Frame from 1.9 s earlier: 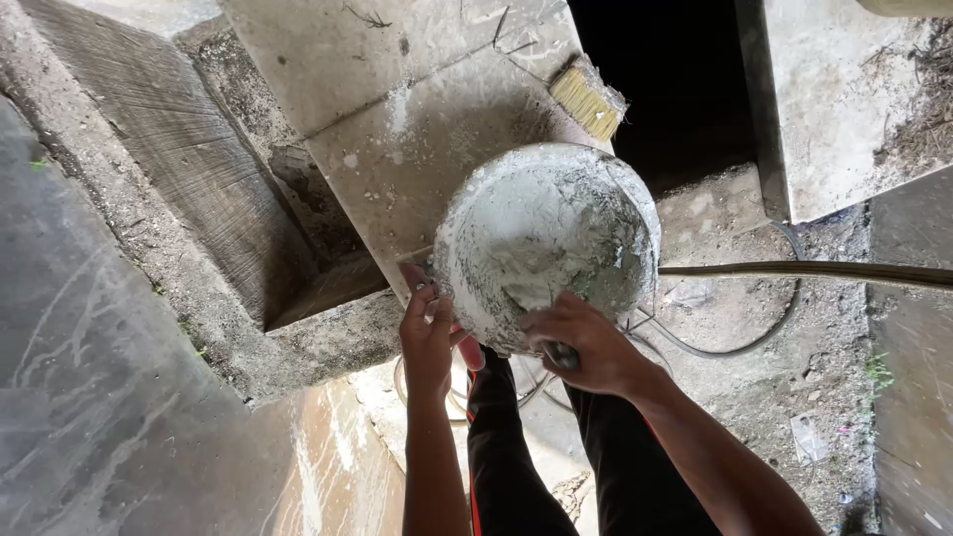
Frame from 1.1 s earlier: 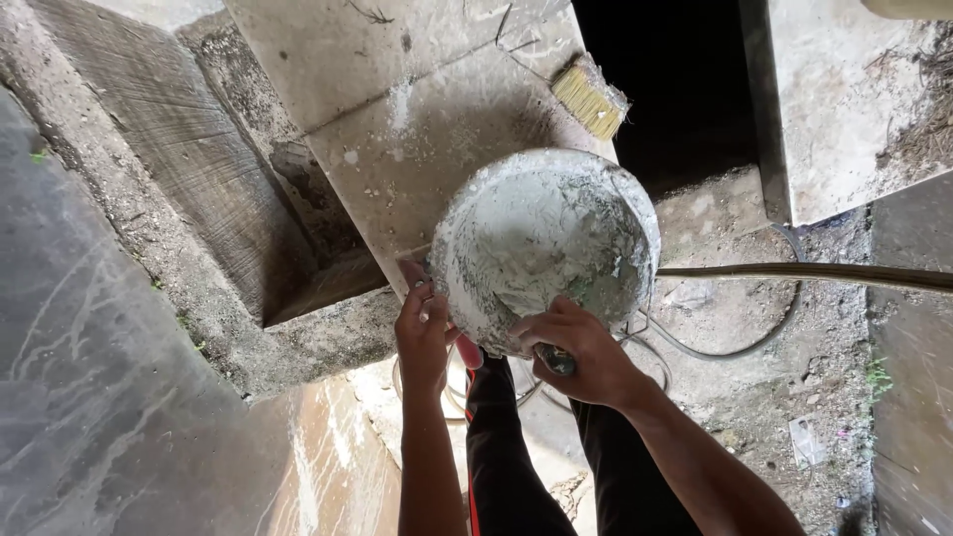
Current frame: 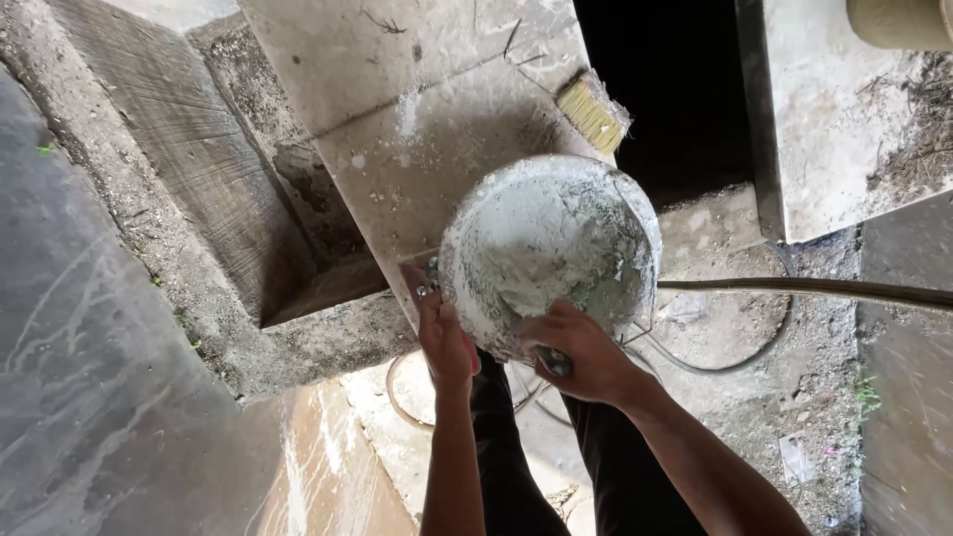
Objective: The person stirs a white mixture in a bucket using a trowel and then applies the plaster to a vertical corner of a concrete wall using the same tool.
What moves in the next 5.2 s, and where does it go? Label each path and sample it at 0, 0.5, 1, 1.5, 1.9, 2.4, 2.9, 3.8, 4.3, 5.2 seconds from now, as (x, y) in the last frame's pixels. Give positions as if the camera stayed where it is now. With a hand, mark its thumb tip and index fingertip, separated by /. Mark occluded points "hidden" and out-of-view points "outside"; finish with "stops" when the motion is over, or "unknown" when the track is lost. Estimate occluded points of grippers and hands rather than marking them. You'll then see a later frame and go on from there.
small trowel with black and yellow handle: (529, 331) (532, 343) (545, 358) (538, 343) (535, 350) (516, 329) (510, 326) (510, 317) (523, 273) (515, 307)
left hand: (447, 306)/(454, 296) (432, 304)/(444, 282) (430, 305)/(441, 279) (430, 305)/(443, 278) (429, 308)/(436, 280) (430, 309)/(441, 287) (427, 310)/(441, 280) (430, 312)/(442, 285) (434, 312)/(454, 294) (438, 307)/(458, 292)
right hand: (534, 366)/(527, 350) (541, 380)/(530, 369) (562, 414)/(547, 364) (547, 394)/(533, 358) (540, 402)/(530, 379) (514, 361)/(514, 345) (510, 357)/(511, 344) (506, 349)/(505, 328) (523, 287)/(522, 270) (523, 329)/(521, 316)

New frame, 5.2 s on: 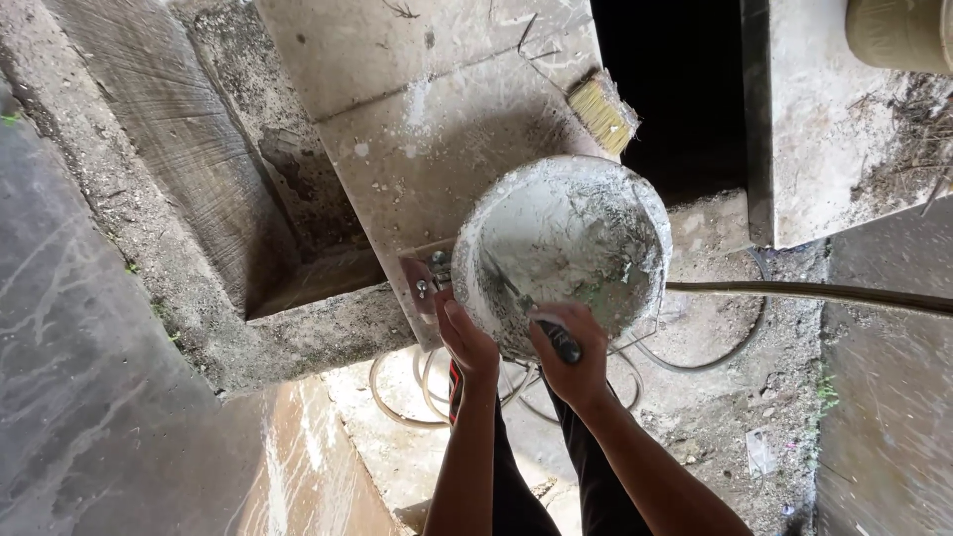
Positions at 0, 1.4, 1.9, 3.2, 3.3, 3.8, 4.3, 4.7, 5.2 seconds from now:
small trowel with black and yellow handle: (527, 305) (571, 287) (529, 286) (535, 235) (540, 242) (539, 230) (545, 244) (525, 287) (511, 290)
left hand: (448, 303)/(467, 289) (446, 263)/(456, 269) (457, 183)/(460, 182) (464, 241)/(456, 221) (463, 240)/(455, 220) (468, 242)/(463, 220) (477, 245)/(472, 222) (474, 249)/(467, 225) (458, 247)/(453, 225)
right hand: (535, 327)/(534, 314) (570, 303)/(576, 296) (526, 311)/(539, 302) (529, 267)/(538, 236) (534, 260)/(544, 246) (527, 248)/(537, 235) (545, 266)/(551, 248) (523, 306)/(521, 287) (511, 312)/(514, 287)

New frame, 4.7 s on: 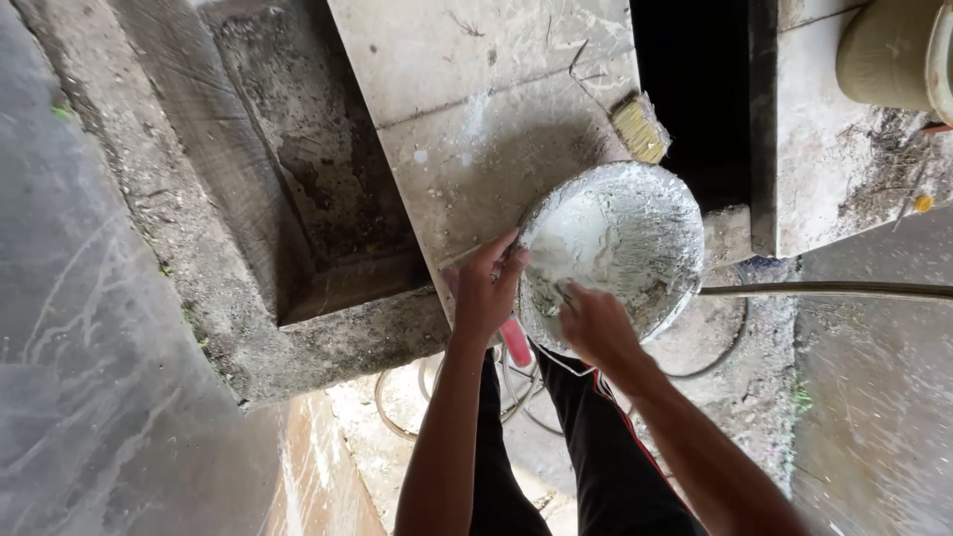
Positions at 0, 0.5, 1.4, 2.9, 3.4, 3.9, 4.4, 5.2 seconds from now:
plaster-coated mixing bucket: (609, 258) (597, 256) (591, 257) (582, 262) (578, 257) (587, 264) stops
small trowel with black and yellow handle: (563, 290) (548, 294) (552, 287) (548, 271) (541, 273) (546, 286) (579, 273) (556, 261)
left hand: (529, 252)/(515, 229) (511, 249)/(501, 228) (502, 249)/(493, 227) (493, 252)/(485, 232) (487, 251)/(477, 231) (497, 254)/(488, 233) stops
right hand: (563, 309)/(557, 290) (549, 314)/(550, 290) (557, 319)/(553, 300) (556, 295)/(548, 279) (549, 295)/(535, 283) (550, 314)/(547, 308) (593, 297)/(578, 280) (567, 278)/(549, 262)

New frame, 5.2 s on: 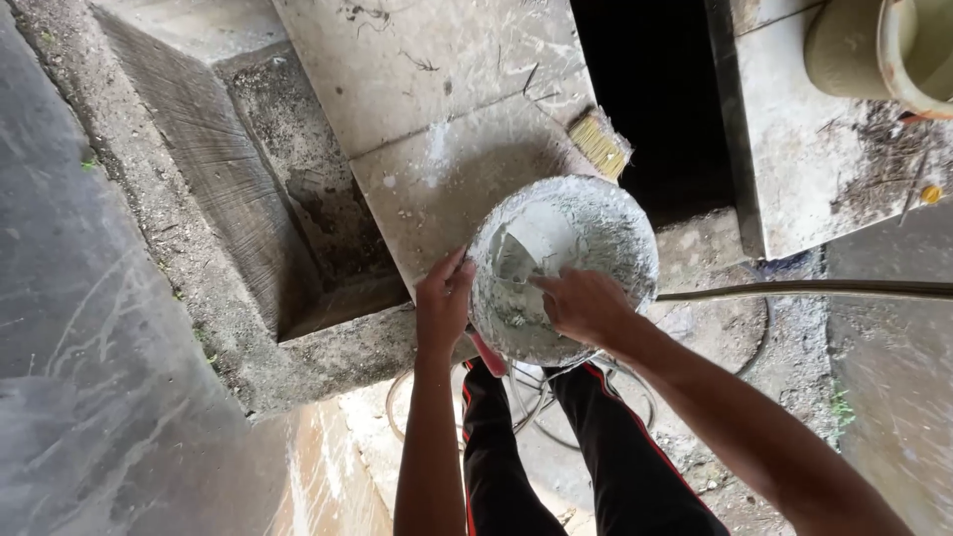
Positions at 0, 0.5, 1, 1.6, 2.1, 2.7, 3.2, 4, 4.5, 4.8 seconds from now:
plaster-coated mixing bucket: (561, 270) (563, 268) (562, 267) (575, 284) (578, 288) (530, 240) (527, 237) stops
small trowel with black and yellow handle: (533, 275) (566, 249) (565, 262) (583, 274) (578, 263) (545, 248) (545, 226) (530, 225) (517, 266) (503, 262)
left hand: (470, 266)/(464, 247) (471, 262)/(464, 243) (471, 262)/(466, 242) (490, 261)/(485, 247) (492, 257)/(490, 257) (427, 242)/(431, 243) stops
right hand: (543, 290)/(528, 277) (583, 264)/(570, 252) (592, 289)/(571, 261) (593, 302)/(587, 269) (595, 286)/(585, 256) (561, 276)/(555, 247) (565, 245)/(570, 254) (539, 235)/(545, 246) (525, 280)/(523, 267) (513, 281)/(506, 256)

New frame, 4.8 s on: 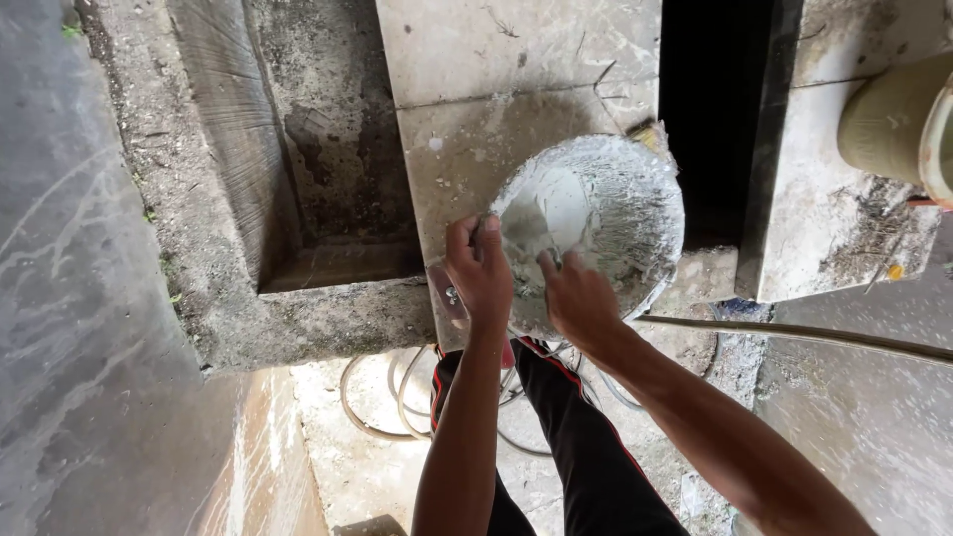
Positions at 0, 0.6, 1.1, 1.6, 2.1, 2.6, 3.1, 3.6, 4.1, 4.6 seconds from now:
small trowel with black and yellow handle: (542, 256) (540, 263) (531, 245) (534, 258) (553, 255) (574, 259) (584, 264) (598, 265) (585, 282) (637, 258)
right hand: (549, 278)/(545, 251) (550, 294)/(542, 261) (532, 274)/(536, 242) (538, 273)/(533, 276) (551, 278)/(553, 259) (577, 284)/(579, 256) (592, 281)/(584, 265) (613, 282)/(600, 267) (587, 304)/(579, 290) (667, 286)/(671, 272)

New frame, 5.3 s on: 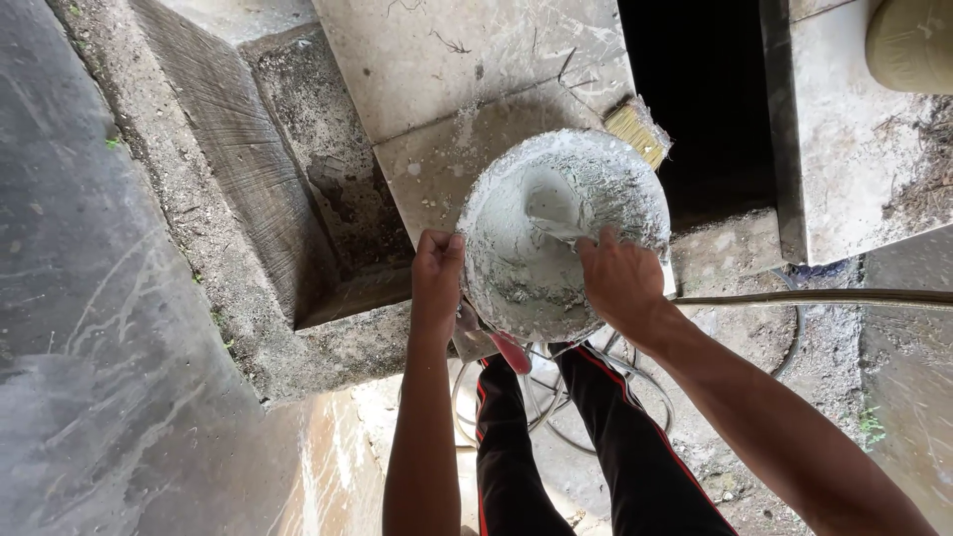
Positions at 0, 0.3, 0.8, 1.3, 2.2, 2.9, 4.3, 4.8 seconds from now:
small trowel with black and yellow handle: (573, 238) (579, 237) (573, 215) (562, 246) (562, 264) (543, 223) (530, 248) (606, 278)
left hand: (458, 237)/(458, 249) (458, 237)/(457, 249) (458, 235)/(459, 248) (460, 236)/(460, 250) (463, 243)/(464, 256) (465, 241)/(466, 252) (464, 228)/(467, 237) (472, 225)/(475, 234)
right hand: (597, 258)/(593, 247) (600, 250)/(600, 238) (602, 247)/(589, 225) (575, 271)/(569, 254) (580, 293)/(573, 277) (569, 228)/(549, 224) (543, 280)/(535, 261) (618, 301)/(613, 284)

